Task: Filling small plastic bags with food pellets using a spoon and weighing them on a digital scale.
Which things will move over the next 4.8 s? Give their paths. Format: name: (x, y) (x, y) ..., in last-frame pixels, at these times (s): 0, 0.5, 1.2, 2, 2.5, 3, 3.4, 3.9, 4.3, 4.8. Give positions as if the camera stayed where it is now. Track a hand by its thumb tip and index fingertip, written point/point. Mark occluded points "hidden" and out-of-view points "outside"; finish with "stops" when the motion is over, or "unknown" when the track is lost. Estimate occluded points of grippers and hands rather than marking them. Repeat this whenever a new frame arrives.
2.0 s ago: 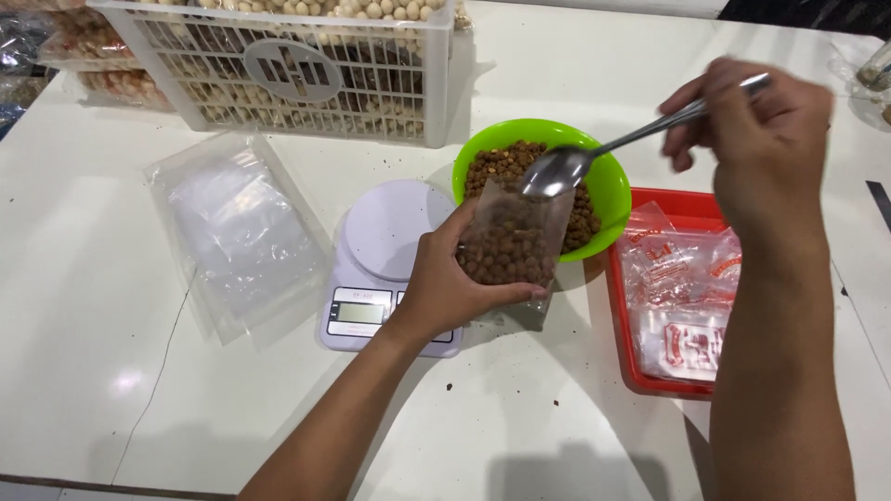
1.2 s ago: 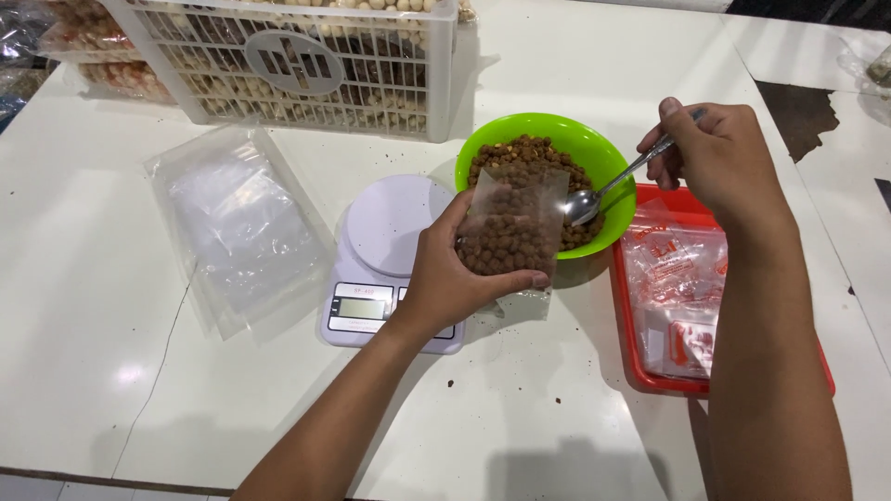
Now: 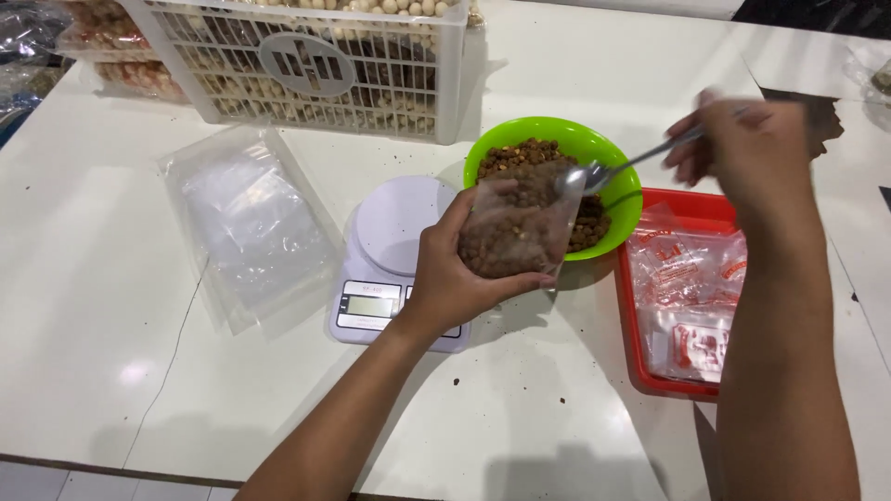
metal spoon: (645, 156) (607, 221) (516, 233) stops
small clear bag of brown pellets: (515, 232) (477, 206) (375, 206) (379, 205) (387, 201) (377, 200) (363, 198) (369, 201) (393, 215) (410, 225)
white digital kitchen scale: (398, 264) (398, 264) (398, 264) (398, 264) (398, 264) (398, 264) (394, 278) (402, 296) stops
left hand: (551, 284)/(511, 187) (512, 261)/(469, 152) (402, 234)/(381, 175) (407, 239)/(387, 177) (409, 227)/(395, 184) (390, 207)/(381, 174) (371, 199)/(367, 175) (378, 202)/(373, 177) (399, 218)/(396, 192) (415, 232)/(417, 200)
right hand: (704, 91)/(669, 137) (642, 200)/(665, 230) (470, 338)/(438, 305) (435, 343)/(411, 320) (431, 345)/(410, 319) (422, 350)/(412, 320) (418, 357)/(409, 307) (467, 298)/(463, 311) (499, 264)/(533, 287) (446, 238)/(457, 209)

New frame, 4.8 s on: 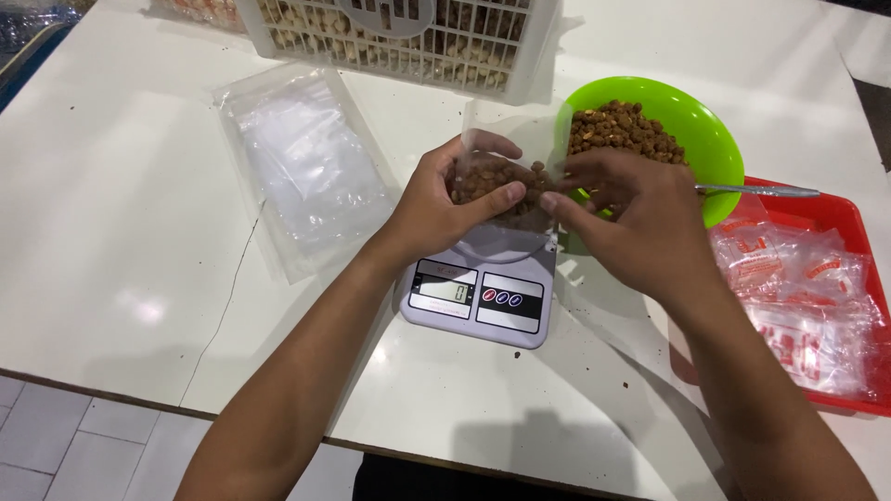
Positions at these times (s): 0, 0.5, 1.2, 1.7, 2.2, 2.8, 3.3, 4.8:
small clear bag of brown pellets: (507, 184) (506, 177) (500, 192) (497, 201) (498, 201) (497, 201) (498, 202) (516, 196)
left hand: (520, 191)/(519, 156) (516, 189)/(511, 136) (492, 160)/(482, 136) (484, 171)/(473, 158) (485, 158)/(474, 161) (479, 150)/(469, 158) (481, 156)/(471, 166) (500, 179)/(495, 179)
right hand: (545, 201)/(558, 171) (561, 169)/(560, 171) (541, 183)/(541, 183) (540, 195)/(538, 193) (542, 198)/(541, 194) (570, 191)/(565, 185) (640, 175)/(653, 162) (722, 161)/(727, 156)

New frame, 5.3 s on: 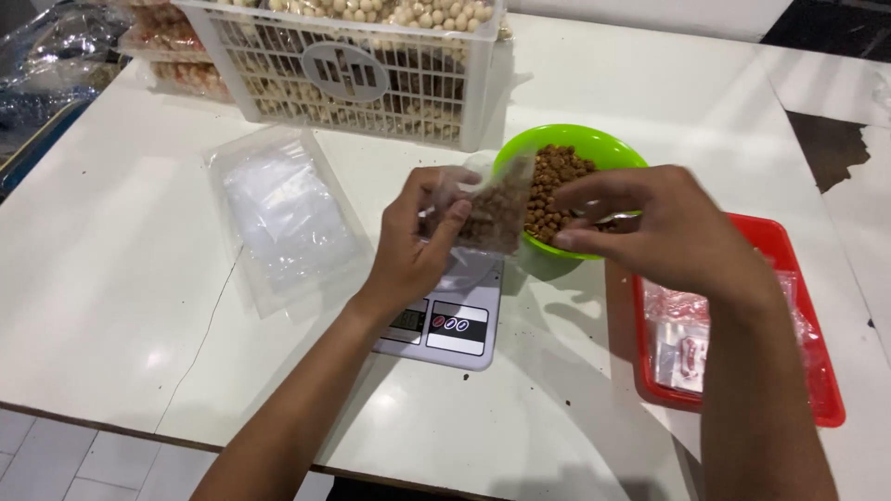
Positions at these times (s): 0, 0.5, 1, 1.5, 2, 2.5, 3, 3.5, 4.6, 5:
metal spoon: (620, 223) (632, 219) (643, 216) (651, 198) (658, 175) (650, 163) (649, 161) (678, 138) (663, 159) (637, 175)
small clear bag of brown pellets: (490, 210) (545, 186) (530, 166) (516, 193) (505, 184) (505, 178) (502, 182) (515, 185) (505, 182) (508, 187)
left hand: (459, 203)/(456, 197) (583, 247)/(555, 143) (556, 216)/(531, 113) (541, 231)/(515, 160) (538, 214)/(507, 161) (512, 204)/(477, 148) (499, 207)/(478, 160) (505, 214)/(486, 160) (509, 202)/(481, 152) (496, 208)/(481, 157)
right hand: (558, 245)/(551, 203) (589, 209)/(582, 182) (673, 207)/(705, 196) (676, 182)/(691, 189) (720, 112)/(700, 143) (717, 109)/(690, 141) (720, 114)/(693, 140) (780, 83)/(750, 109) (729, 99)/(707, 125) (697, 116)/(677, 148)

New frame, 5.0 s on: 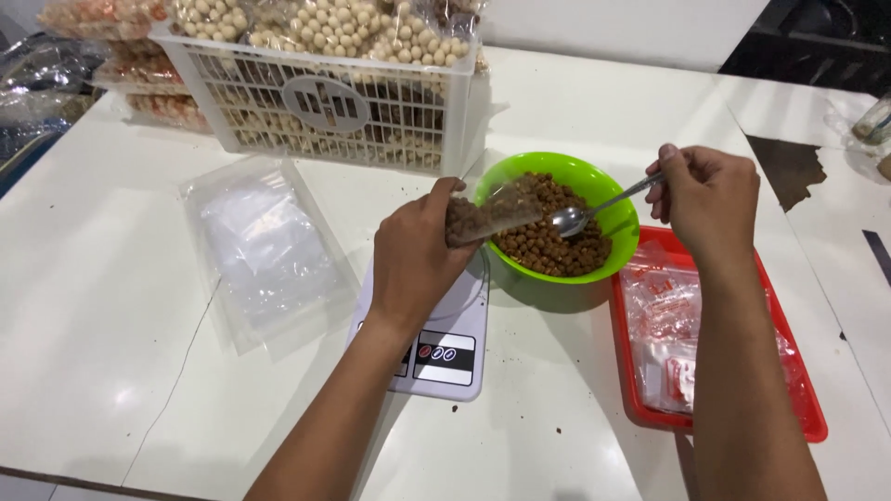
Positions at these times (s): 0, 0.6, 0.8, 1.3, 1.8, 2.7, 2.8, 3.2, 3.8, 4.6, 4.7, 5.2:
metal spoon: (613, 200) (635, 189) (644, 177) (564, 182) (643, 171) (622, 205) (622, 205) (630, 187) (566, 179) (599, 201) (600, 204) (640, 175)
left hand: (477, 235)/(462, 186) (484, 238)/(462, 187) (486, 240)/(463, 186) (483, 238)/(467, 189) (497, 227)/(458, 180) (481, 236)/(455, 187) (474, 237)/(455, 191) (479, 242)/(466, 193) (483, 244)/(469, 192) (497, 229)/(468, 180) (502, 226)/(464, 179) (463, 241)/(457, 194)
right hand: (665, 145)/(648, 175) (701, 138)/(677, 165) (726, 123)/(698, 150) (623, 134)/(609, 158) (726, 110)/(705, 137) (675, 149)/(659, 176) (678, 149)/(661, 178) (700, 136)/(682, 163) (639, 127)/(627, 149) (653, 144)/(638, 171) (656, 147)/(639, 176) (725, 120)/(700, 145)

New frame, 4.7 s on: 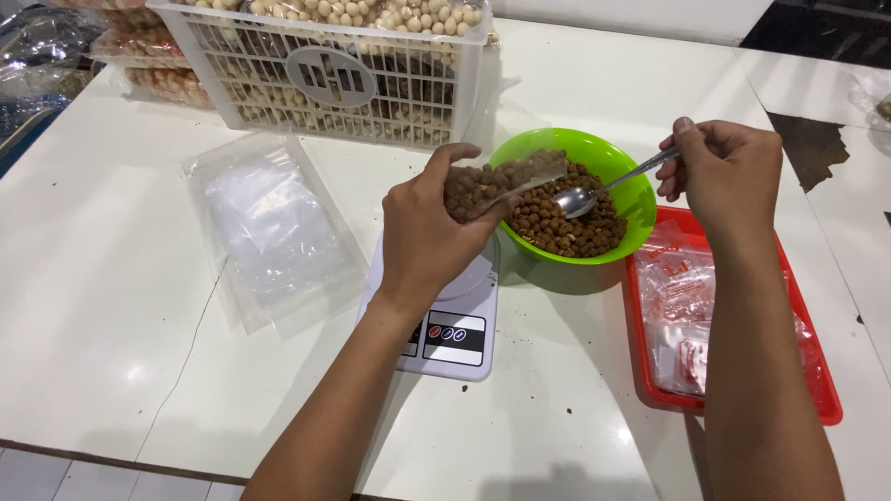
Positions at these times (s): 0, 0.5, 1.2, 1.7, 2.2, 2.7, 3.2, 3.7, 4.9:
metal spoon: (618, 181) (662, 150) (655, 115) (630, 214) (610, 223) stops
small clear bag of brown pellets: (497, 185) (503, 191) (484, 181) (485, 183) (441, 211) (422, 219) (427, 237) (424, 244) (418, 243)
left hand: (516, 204)/(478, 154) (475, 220)/(469, 170) (494, 200)/(463, 150) (504, 197)/(497, 163) (457, 238)/(457, 198) (438, 247)/(437, 206) (420, 207)/(413, 210) (404, 207)/(401, 186) (368, 177)/(368, 200)
right hand: (680, 120)/(660, 152) (756, 90)/(727, 118) (770, 60)/(733, 90) (674, 198)/(690, 227) (539, 211)/(545, 180) (469, 207)/(466, 203) (467, 215)/(464, 211) (470, 230)/(467, 228) (481, 210)/(491, 231)

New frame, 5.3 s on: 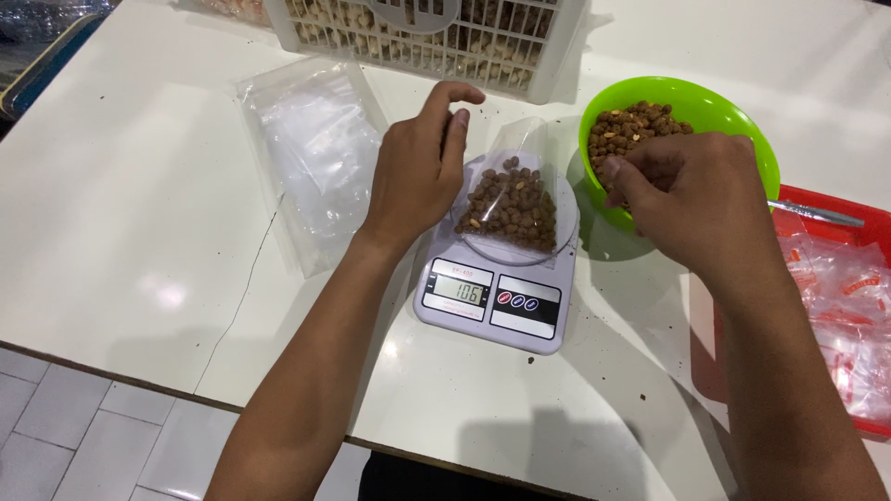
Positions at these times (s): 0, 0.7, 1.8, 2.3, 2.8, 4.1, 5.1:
small clear bag of brown pellets: (510, 199) (510, 199) (510, 199) (510, 199) (516, 200) (562, 173) (603, 122)
left hand: (460, 116)/(481, 103) (492, 144)/(496, 112) (479, 138)/(504, 120) (489, 141)/(514, 119) (495, 138)/(513, 143) (569, 217)/(539, 87) (667, 152)/(603, 83)
right hand: (613, 165)/(611, 194) (652, 168)/(638, 155) (689, 144)/(692, 135) (678, 147)/(687, 139) (606, 173)/(603, 151) (610, 145)/(623, 145) (794, 207)/(818, 234)

